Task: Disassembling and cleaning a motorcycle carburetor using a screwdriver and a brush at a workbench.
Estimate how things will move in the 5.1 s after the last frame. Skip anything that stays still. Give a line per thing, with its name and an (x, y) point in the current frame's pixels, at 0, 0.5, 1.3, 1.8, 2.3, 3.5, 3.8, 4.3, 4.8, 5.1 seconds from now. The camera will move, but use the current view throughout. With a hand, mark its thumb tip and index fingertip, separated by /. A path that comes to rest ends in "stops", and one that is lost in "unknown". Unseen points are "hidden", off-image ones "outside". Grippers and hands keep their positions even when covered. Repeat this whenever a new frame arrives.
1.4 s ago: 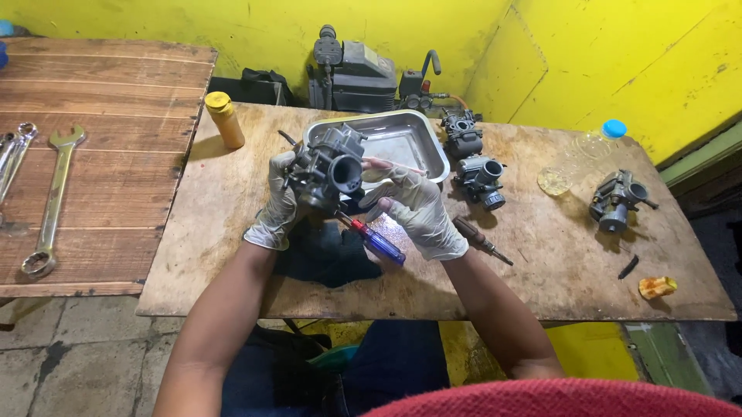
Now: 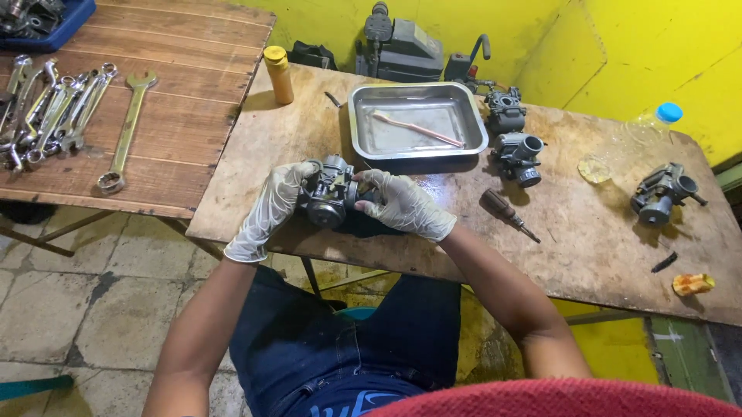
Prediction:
blue and red handled screwdriver: hidden (391, 185) (394, 189) (393, 189) (397, 170) (376, 132) (357, 96) (337, 113) (334, 118) (314, 127)
left hand: (334, 159)/(333, 180) (326, 155)/(334, 167) (289, 166)/(313, 159) (294, 168)/(315, 162) (288, 175)/(310, 159) (321, 192)/(311, 161) (318, 202)/(308, 161) (323, 211)/(310, 160) (324, 213)/(312, 164) (327, 216)/(314, 177)
right hand: (359, 205)/(356, 181) (393, 202)/(402, 195) (405, 216)/(418, 201) (412, 213)/(421, 196) (413, 181)/(411, 166) (370, 118)/(372, 82) (376, 61)/(384, 28) (345, 88)/(351, 47) (334, 97)/(344, 56) (310, 117)/(303, 71)

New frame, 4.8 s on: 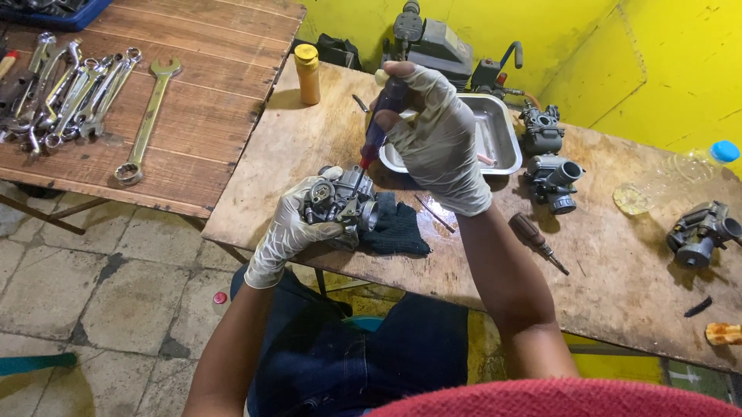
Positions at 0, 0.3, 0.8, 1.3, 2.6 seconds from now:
grey metal carburetor with round cap: (341, 204) (340, 207) (331, 216) (355, 205) (367, 213)
blue and red handled screwdriver: (376, 137) (354, 147) (370, 158) (386, 171) (430, 194)
left hand: (347, 228)/(338, 173) (350, 231)/(340, 189) (351, 228)/(342, 185) (367, 223)/(361, 178) (372, 223)/(382, 184)
right hand: (375, 112)/(391, 69) (347, 131)/(347, 83) (305, 122)/(301, 112) (426, 118)/(401, 117) (491, 148)/(463, 161)

